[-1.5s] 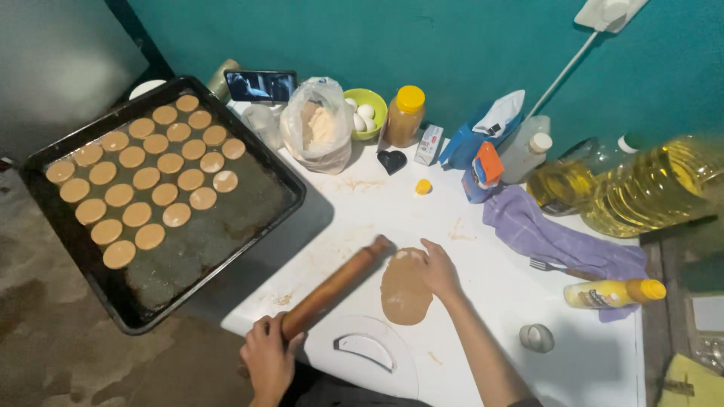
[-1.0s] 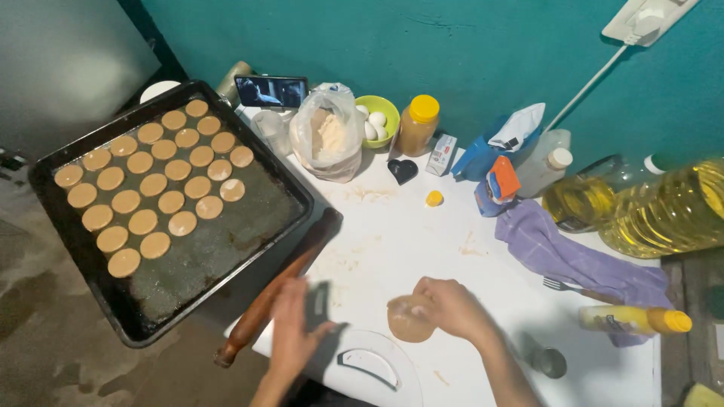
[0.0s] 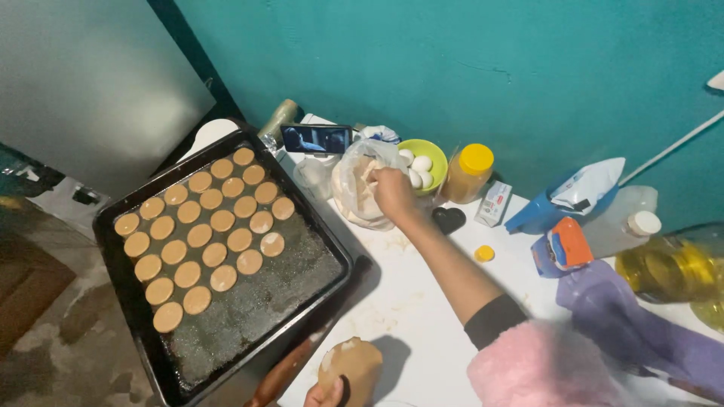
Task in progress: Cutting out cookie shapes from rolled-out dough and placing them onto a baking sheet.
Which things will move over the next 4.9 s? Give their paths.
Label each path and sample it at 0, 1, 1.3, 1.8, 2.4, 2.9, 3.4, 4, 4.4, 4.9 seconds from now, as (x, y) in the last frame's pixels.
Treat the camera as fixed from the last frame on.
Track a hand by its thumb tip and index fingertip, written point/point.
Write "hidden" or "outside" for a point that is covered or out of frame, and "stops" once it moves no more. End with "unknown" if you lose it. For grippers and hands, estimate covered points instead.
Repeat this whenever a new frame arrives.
wooden rolling pin: (311, 343) (311, 343) (311, 343) (311, 343) (343, 352) (466, 356) (480, 332) (472, 340) (468, 373) (454, 396)
sheet of brown dough: hidden (438, 399) (458, 399) (459, 359) (467, 360) stops
right hand: (378, 187)/(370, 184) outside/(482, 368) outside/(484, 389) (480, 398)/(513, 372) (492, 406)/(513, 371) (510, 390)/(538, 358) (516, 354)/(537, 322) (500, 373)/(522, 333) outside/(527, 385) outside

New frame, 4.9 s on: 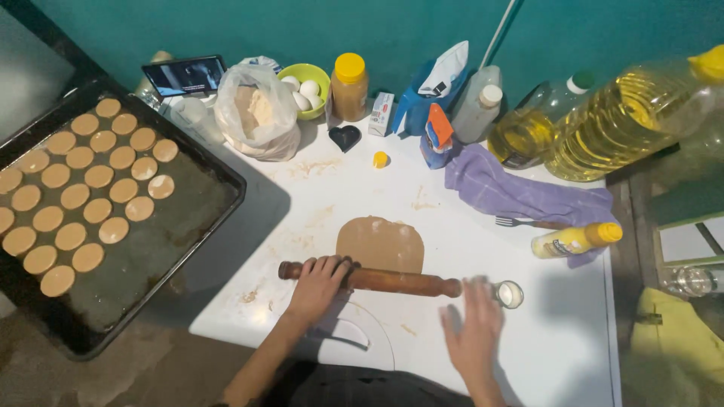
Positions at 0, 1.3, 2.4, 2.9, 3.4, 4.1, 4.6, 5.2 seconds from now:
wooden rolling pin: (371, 279) (262, 239) stops
sheet of brown dough: (380, 249) (380, 249) (372, 243) (356, 235) stops
round metal cookie cutter: (508, 295) (440, 252) (462, 259) (436, 257) (350, 255) (348, 261) (358, 258) (345, 236)
left hand: (340, 286)/(345, 260) (336, 249)/(333, 220) (342, 244)/(325, 219) (348, 289)/(335, 256) (339, 285)/(332, 258) (336, 285)/(332, 259) (325, 276)/(325, 255) (338, 277)/(334, 252)
right hand: (440, 312)/(465, 279) (430, 255)/(437, 234) (410, 246)/(423, 229) (424, 266)/(433, 237) (346, 272)/(342, 239) (343, 276)/(341, 246) (349, 270)/(358, 241) (341, 252)/(341, 222)

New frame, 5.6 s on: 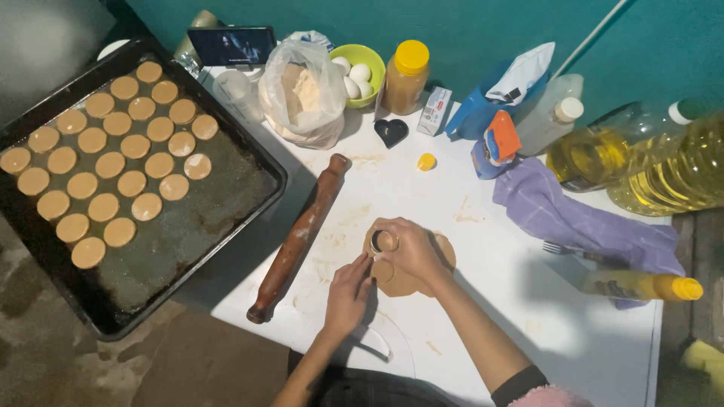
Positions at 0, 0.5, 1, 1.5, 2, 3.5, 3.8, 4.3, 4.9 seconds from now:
round metal cookie cutter: (385, 241) (412, 235) (416, 244) (416, 245) (439, 261) (447, 290) (447, 287) (423, 281) (408, 272)
round dough cookie: hidden hidden hidden (411, 249) (411, 249) (220, 144) stops
left hand: (369, 281)/(367, 259) (375, 258)/(375, 238) (372, 252)/(374, 236) (375, 254)/(380, 242) (390, 257)/(393, 240) (219, 143)/(221, 138) (209, 143)/(210, 122) (364, 260)/(371, 239) (377, 266)/(383, 250)
right hand: (380, 258)/(379, 229) (411, 247)/(424, 227) (408, 261)/(413, 230) (403, 257)/(423, 232) (433, 276)/(449, 249) (442, 302)/(456, 280) (443, 300)/(458, 278) (414, 294)/(427, 264) (395, 279)/(416, 262)

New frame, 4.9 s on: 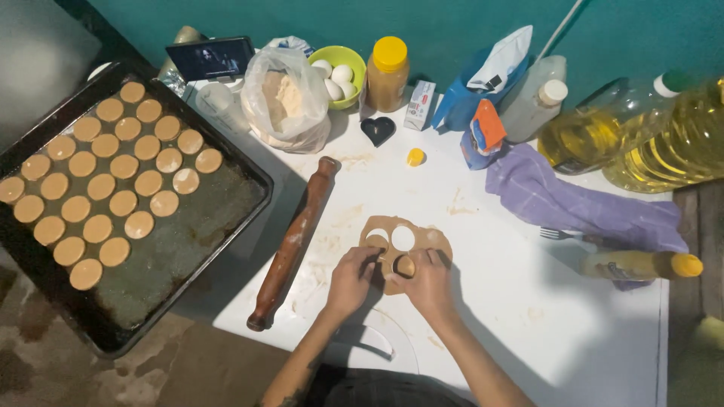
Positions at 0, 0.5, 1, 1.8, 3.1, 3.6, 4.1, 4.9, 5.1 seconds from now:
round metal cookie cutter: (404, 267) (410, 269) (431, 269) (444, 280) (433, 276) (419, 303) (445, 292) (451, 275) (444, 252)
round dough cookie: hidden hidden (316, 243) (226, 176) stops
round dough cookie: hidden hidden hidden hidden hidden (414, 303) (209, 193) stops
left hand: (371, 264)/(376, 248) (389, 262)/(395, 263) (306, 243)/(315, 236) (233, 182)/(221, 166) (401, 281)/(403, 274) (392, 287)/(408, 291) (203, 193)/(202, 183) (208, 209)/(194, 183) (237, 211)/(231, 189)
right hand: (391, 276)/(410, 256) (414, 282)/(423, 268) (444, 276)/(437, 258) (455, 281)/(450, 271) (417, 287)/(440, 270) (416, 319)/(418, 303) (460, 293)/(452, 281) (444, 286)/(465, 266) (433, 264)/(449, 236)

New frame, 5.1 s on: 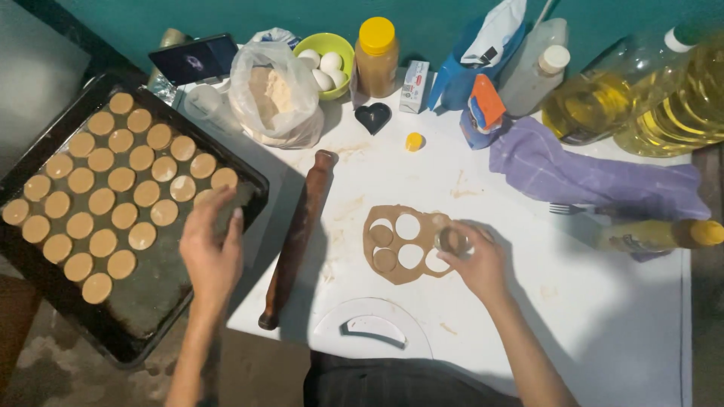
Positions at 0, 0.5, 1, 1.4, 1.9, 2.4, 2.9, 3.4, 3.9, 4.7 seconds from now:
round metal cookie cutter: (451, 240) (440, 228) (431, 256) (464, 255) (473, 269) (481, 265) (509, 259) stops
round dough cookie: hidden hidden (425, 259) (350, 254) (194, 215) (187, 219) stops
round dough cookie: (381, 235) (381, 235) (381, 235) (381, 235) (381, 235) (381, 235) (381, 235) (382, 241) (382, 247) (173, 258)
left hand: (235, 213)/(226, 192) (385, 244)/(391, 232) (404, 247)/(422, 250) (336, 249)/(352, 240) (198, 220)/(186, 205) (195, 221)/(166, 204) (358, 235)/(362, 215) (363, 253)/(366, 231) (387, 255)/(376, 229) (177, 258)/(185, 252)
right hand: (442, 253)/(456, 223) (428, 243)/(440, 216) (434, 264)/(438, 252) (471, 268)/(465, 246) (484, 272)/(481, 259) (487, 271)/(491, 260) (436, 247)/(438, 236) (379, 243)/(384, 226) (388, 245)/(388, 241) (374, 266)/(379, 248)

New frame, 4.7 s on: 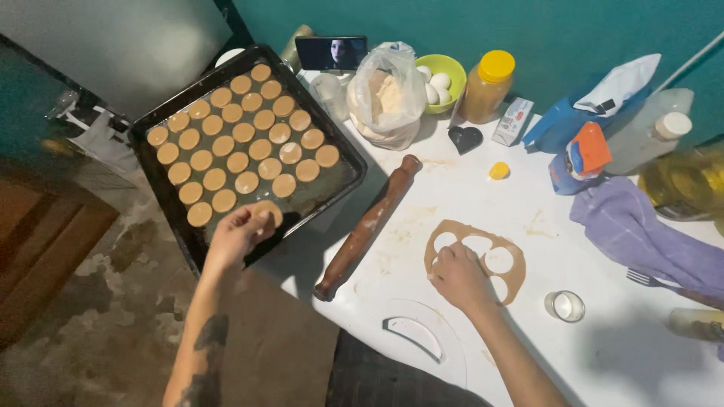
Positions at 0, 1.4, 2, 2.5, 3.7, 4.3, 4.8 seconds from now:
round dough cookie: hidden (444, 264) (295, 240) (238, 217) stops
left hand: (266, 216)/(272, 212) (300, 224)/(295, 194) (298, 236)/(303, 232) (247, 218)/(236, 212) (237, 226)/(223, 209) (236, 227)/(219, 217) (238, 229)/(215, 215)
right hand: (432, 275)/(441, 259) (439, 265)/(436, 258) (422, 286)/(421, 260) (471, 324)/(464, 305) (463, 320)/(461, 308) stops

